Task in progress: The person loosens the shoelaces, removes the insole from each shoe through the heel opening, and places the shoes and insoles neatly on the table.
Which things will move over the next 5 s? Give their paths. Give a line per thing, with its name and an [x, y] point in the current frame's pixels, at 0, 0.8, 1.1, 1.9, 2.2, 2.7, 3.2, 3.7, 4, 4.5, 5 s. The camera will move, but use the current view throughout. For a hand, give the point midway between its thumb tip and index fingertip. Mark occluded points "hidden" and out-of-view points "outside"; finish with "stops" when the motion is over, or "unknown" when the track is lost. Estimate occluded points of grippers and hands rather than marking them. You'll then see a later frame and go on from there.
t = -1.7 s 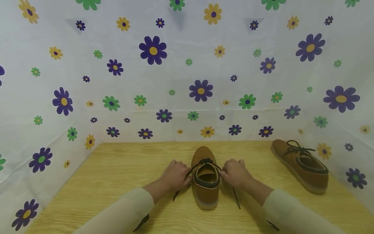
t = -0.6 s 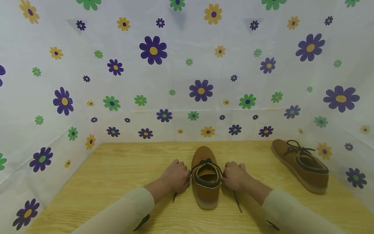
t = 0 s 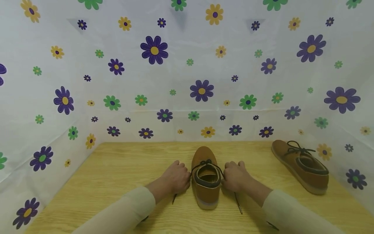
left hand: [180, 176] [186, 167] [183, 169] [181, 171] [180, 173] [185, 164] [197, 158] [198, 158] [197, 158] [193, 158] [191, 159]
right hand: [218, 177] [211, 165] [212, 167] [217, 172] [219, 174] [212, 164] [205, 157] [203, 160] [204, 161] [206, 161] [208, 161]

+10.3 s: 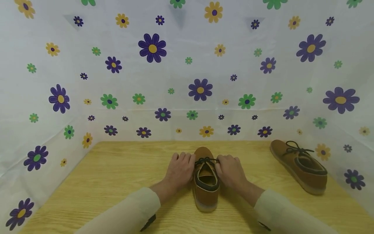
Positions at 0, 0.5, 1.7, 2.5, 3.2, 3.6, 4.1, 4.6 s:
left hand: [187, 158] [192, 159] [184, 162] [180, 169] [177, 171] [178, 167] [189, 162] [192, 165]
right hand: [211, 160] [208, 158] [209, 160] [215, 165] [216, 173] [215, 163] [205, 161] [204, 162]

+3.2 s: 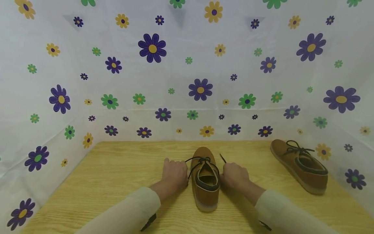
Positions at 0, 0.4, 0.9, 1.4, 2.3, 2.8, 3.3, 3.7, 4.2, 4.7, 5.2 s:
left hand: [177, 171] [179, 167] [189, 162] [192, 165] [191, 163] [190, 163] [188, 162] [186, 162] [183, 162] unknown
right hand: [216, 173] [215, 163] [206, 161] [204, 162] [205, 162] [205, 162] [208, 161] [211, 161] [215, 163] [214, 161] [211, 160]

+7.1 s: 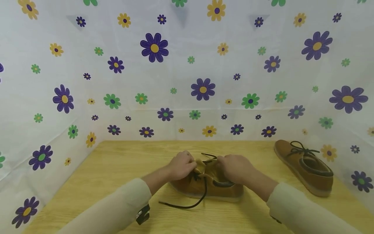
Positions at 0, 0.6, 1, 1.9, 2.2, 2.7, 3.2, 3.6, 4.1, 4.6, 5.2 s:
right hand: [213, 163] [212, 164] [208, 157] [208, 169] [207, 170] [206, 172] [206, 175] [208, 171] [205, 166] [203, 162] [209, 162]

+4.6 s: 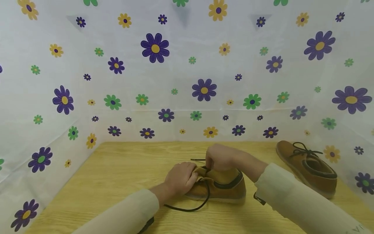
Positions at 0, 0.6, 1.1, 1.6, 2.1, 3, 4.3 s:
tan insole: [222, 176] [222, 177] [222, 177] [222, 178] [224, 177] [227, 176] [235, 171]
right hand: [205, 163] [210, 164] [210, 166] [215, 168] [215, 169] [223, 164] [229, 165]

